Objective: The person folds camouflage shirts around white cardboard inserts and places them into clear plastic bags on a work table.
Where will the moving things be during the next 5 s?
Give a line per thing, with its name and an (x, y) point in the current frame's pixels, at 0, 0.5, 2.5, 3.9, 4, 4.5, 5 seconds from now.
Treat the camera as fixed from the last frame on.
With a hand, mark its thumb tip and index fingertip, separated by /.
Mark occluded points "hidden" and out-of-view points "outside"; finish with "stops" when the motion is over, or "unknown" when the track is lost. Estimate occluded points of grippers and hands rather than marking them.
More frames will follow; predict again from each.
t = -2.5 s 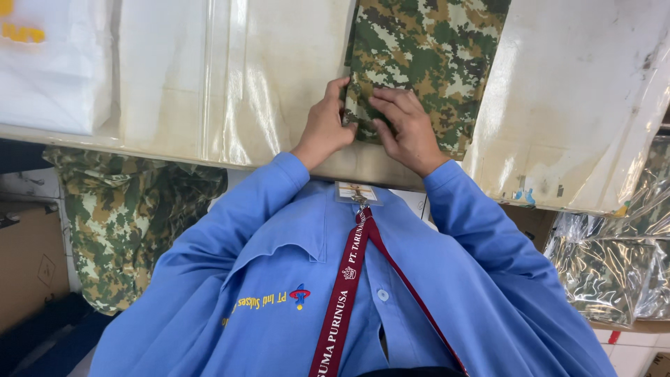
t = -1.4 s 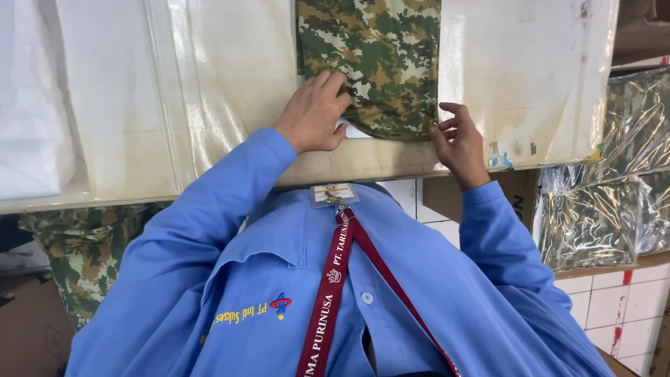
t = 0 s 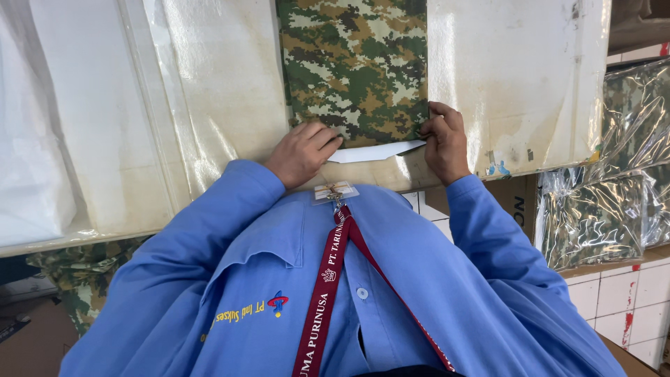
folded camouflage shirt with cardboard insert: (356, 61) (355, 69) hidden (356, 39) stops
left hand: (336, 149)/(336, 149) (294, 166)/(302, 157) (33, 90)/(5, 79) (86, 105)/(90, 96) (30, 69)/(27, 59) outside outside
right hand: (435, 132)/(429, 139) (419, 135)/(427, 135) unknown

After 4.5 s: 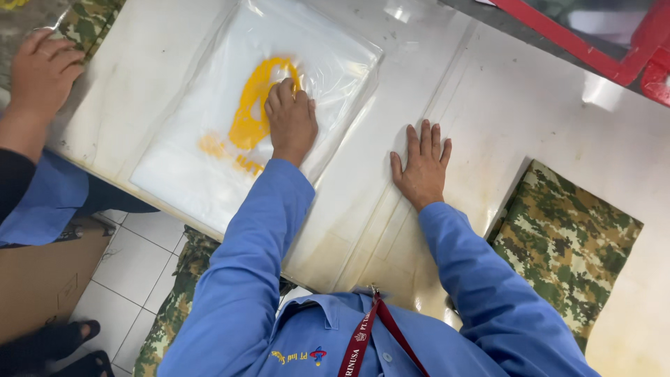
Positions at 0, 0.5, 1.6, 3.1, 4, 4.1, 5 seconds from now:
clear plastic bag with yellow logo: (256, 113) (253, 119) (501, 350) (638, 280) outside (659, 316) (655, 150)
left hand: (310, 106)/(305, 107) (272, 87)/(279, 87) (555, 366)/(544, 350) outside (580, 365)/(575, 304) (566, 354)/(548, 294) (581, 211)/(581, 160)
right hand: (394, 159)/(410, 134) (392, 162)/(409, 137) (566, 305)/(561, 307) (521, 228)/(547, 205) (569, 348)/(603, 324) (551, 349)/(591, 327) (594, 195)/(634, 174)

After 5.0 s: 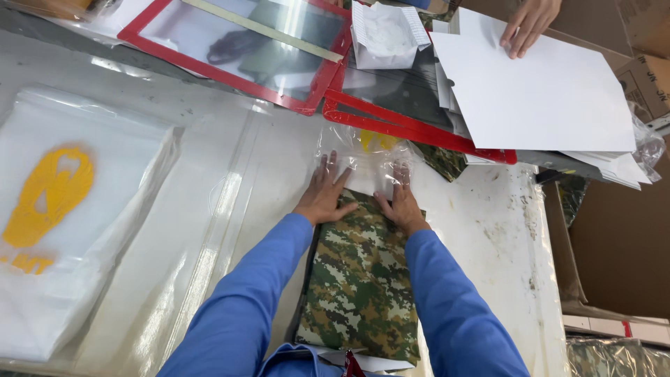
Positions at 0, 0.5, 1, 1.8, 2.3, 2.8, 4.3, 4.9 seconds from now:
folded camouflage shirt with cardboard insert: (361, 278) (372, 285) (377, 289) (375, 293) (374, 297) (368, 296) (365, 298) (365, 305)
clear plastic bag with yellow logo: (366, 157) (365, 175) (369, 191) (366, 188) (362, 185) (359, 177) (371, 238) (365, 301)
left hand: (361, 215)/(351, 177) (364, 309)/(370, 261) (334, 287)/(337, 276) (411, 240)/(415, 222) (415, 227)/(415, 225) (419, 231)/(417, 227) (305, 301)/(305, 306) outside
right hand: (375, 201)/(396, 178) (388, 243)/(394, 204) (418, 260)/(424, 245) (429, 253)/(435, 250) (423, 251)/(428, 234) (409, 244)/(409, 234) (424, 318)/(426, 319) outside

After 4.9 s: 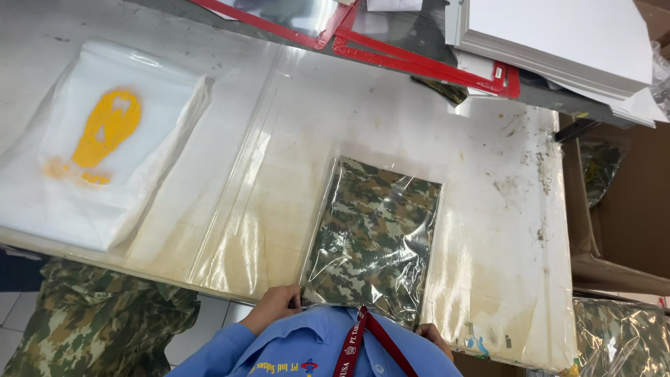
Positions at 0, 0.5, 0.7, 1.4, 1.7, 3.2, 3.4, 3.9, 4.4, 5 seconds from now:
folded camouflage shirt with cardboard insert: (374, 241) (363, 233) (359, 233) (368, 213) (379, 223) (513, 192) (522, 186) (523, 206) stops
clear plastic bag with yellow logo: (374, 237) (363, 232) (359, 235) (368, 221) (378, 232) (513, 200) (522, 194) (526, 211) stops
left hand: (300, 318)/(298, 316) (300, 300)/(295, 300) (299, 316)/(288, 315) (315, 294)/(327, 277) (323, 306)/(335, 276) (315, 266)/(305, 244) (309, 272)/(295, 249) (305, 272)/(292, 250) (311, 282)/(302, 271) outside
right hand: (423, 345)/(416, 345) (417, 326)/(421, 328) (418, 339)/(414, 339) (416, 308)/(424, 310) (428, 320)/(437, 308) (522, 263)/(520, 259) (535, 270)/(531, 266) (482, 265)/(501, 245) (407, 291)/(416, 269) (244, 366)/(235, 362)

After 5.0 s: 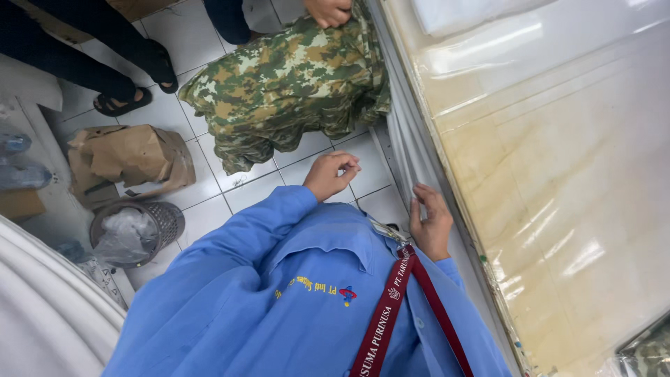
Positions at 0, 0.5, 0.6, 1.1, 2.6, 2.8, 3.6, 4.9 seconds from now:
camouflage shirt: hidden hidden (323, 60) (443, 76) (584, 140) (558, 147) outside (574, 158)
left hand: (359, 176)/(357, 176) (311, 173)/(306, 177) (312, 175)/(307, 178) (417, 123)/(426, 127) outside outside outside (446, 110)/(466, 62)
right hand: (417, 205)/(415, 196) (380, 99)/(376, 94) (386, 75)/(392, 69) (463, 130)/(461, 137) unknown

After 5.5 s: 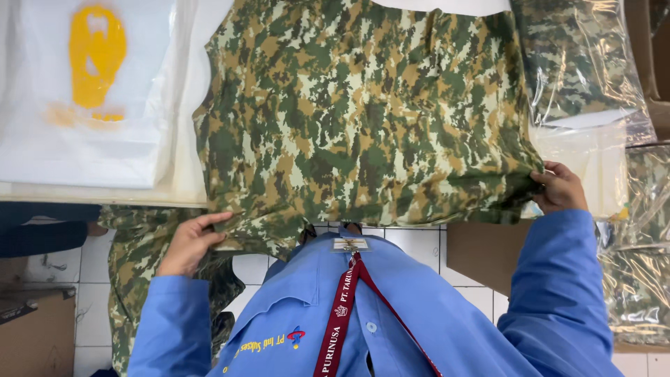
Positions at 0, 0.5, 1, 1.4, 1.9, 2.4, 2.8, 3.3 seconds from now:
camouflage shirt: (361, 117) (367, 103) (372, 111) (369, 113) (382, 109) (377, 103) stops
left hand: (226, 245)/(231, 218) (274, 121)/(265, 98) (279, 93)/(260, 58) (289, 34)/(250, 13) (286, 14)/(246, 1) (280, 10)/outside stops
right hand: (535, 179)/(545, 170) (516, 174)/(530, 168) (522, 132)/(532, 123) (480, 45)/(495, 22) (501, 40)/(516, 26) outside outside outside

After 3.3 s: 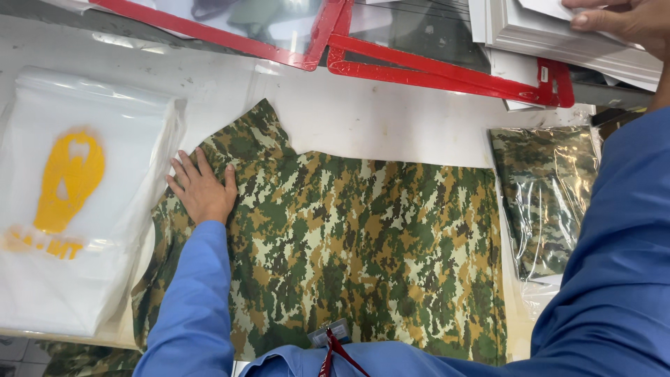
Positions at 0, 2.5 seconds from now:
white cardboard insert: (586, 8) (364, 270)
left hand: (231, 171)/(197, 155) (321, 304)/(327, 271)

